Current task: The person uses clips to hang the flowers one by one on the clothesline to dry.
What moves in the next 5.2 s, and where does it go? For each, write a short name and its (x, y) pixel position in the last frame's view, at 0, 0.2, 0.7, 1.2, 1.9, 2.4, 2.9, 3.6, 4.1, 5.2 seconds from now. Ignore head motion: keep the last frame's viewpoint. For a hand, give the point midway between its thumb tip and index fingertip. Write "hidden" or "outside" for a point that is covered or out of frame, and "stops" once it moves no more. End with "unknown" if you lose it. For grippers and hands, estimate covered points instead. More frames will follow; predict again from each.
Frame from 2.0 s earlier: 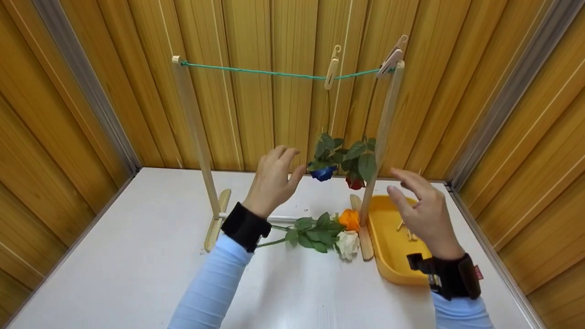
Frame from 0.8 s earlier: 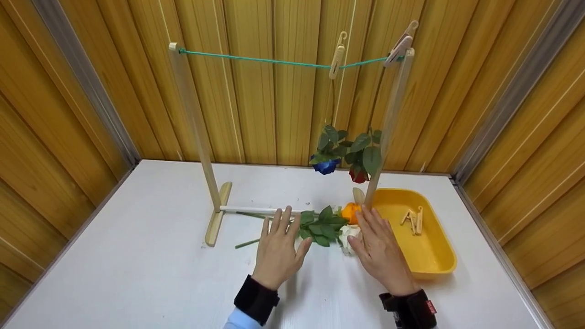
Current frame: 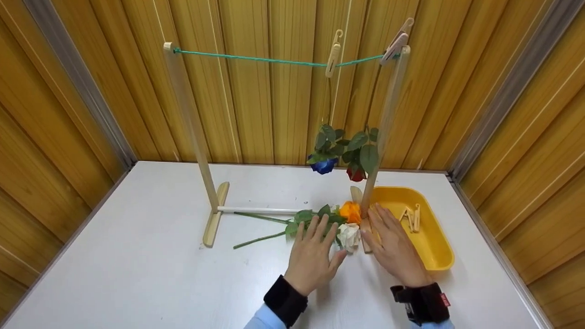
beige clothespin: (407, 215) hidden hidden hidden hidden hidden (393, 206) (347, 219) (336, 233) (339, 226)
left hand: (346, 239) (360, 238) (381, 232) (386, 234) (389, 238) (380, 235) (360, 229) (334, 226) (339, 237) (339, 239)
right hand: (371, 221) (382, 215) (395, 200) (396, 209) (399, 220) (395, 225) (390, 213) (360, 221) (344, 230) (343, 228)

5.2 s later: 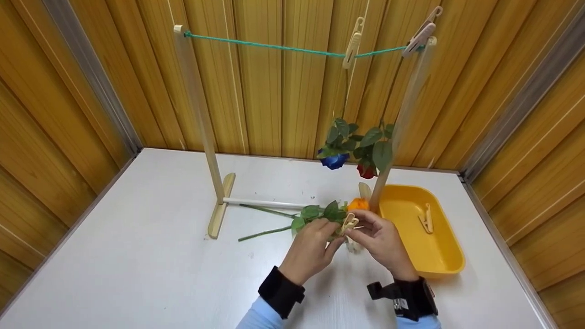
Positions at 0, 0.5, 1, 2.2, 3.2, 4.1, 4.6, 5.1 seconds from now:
orange rose: (303, 224) (303, 224) (303, 224) (314, 210) (315, 201) (312, 235) (316, 252) (317, 257)
beige clothespin: (348, 225) (353, 222) (354, 221) (356, 222) (361, 220) (358, 220) (347, 224) (347, 226)
left hand: (347, 237) (315, 225) (299, 225) (299, 214) (298, 207) (301, 238) (302, 251) (297, 257)
right hand: (352, 226) (357, 224) (358, 224) (359, 224) (364, 221) (361, 223) (350, 227) (349, 228)

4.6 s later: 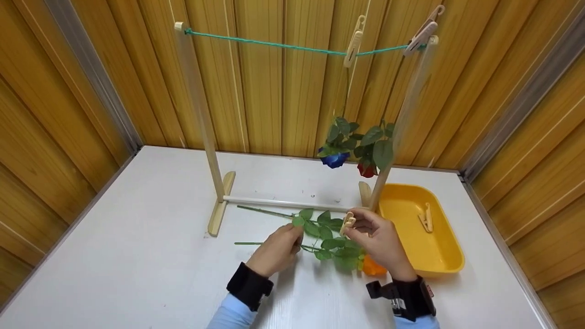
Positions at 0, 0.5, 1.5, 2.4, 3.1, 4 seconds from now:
orange rose: (316, 250) (316, 255) (315, 257) (315, 255) (313, 238) (300, 194)
beige clothespin: (347, 223) (347, 224) (350, 223) (351, 222) (353, 221) (353, 179)
left hand: (302, 250) (297, 255) (291, 246) (288, 250) (297, 217) (307, 174)
right hand: (350, 225) (349, 227) (353, 224) (354, 222) (357, 222) (357, 180)

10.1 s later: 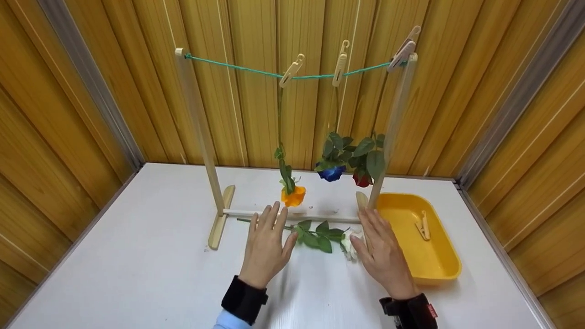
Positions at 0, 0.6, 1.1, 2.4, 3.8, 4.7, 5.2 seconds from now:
beige clothespin: (423, 226) (423, 226) (423, 226) hidden (391, 213) (350, 227) (339, 227)
left hand: (296, 223) (307, 233) (330, 240) (383, 243) (342, 234) (332, 234) (339, 244)
right hand: (361, 227) (361, 229) (381, 222) (408, 219) (395, 212) (355, 226) (346, 227)

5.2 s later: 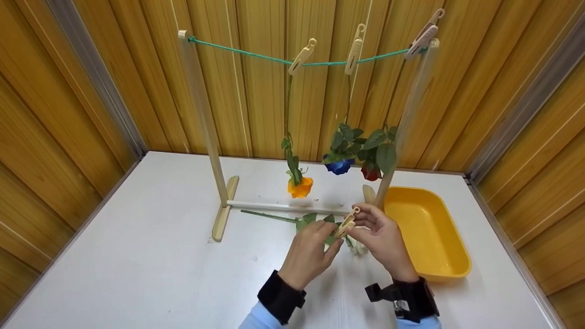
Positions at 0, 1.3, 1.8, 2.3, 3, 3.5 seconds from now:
left hand: (346, 239) (340, 240) (323, 234) (303, 224) (298, 224) (290, 224)
right hand: (354, 222) (344, 229) (352, 225) (358, 221) stops

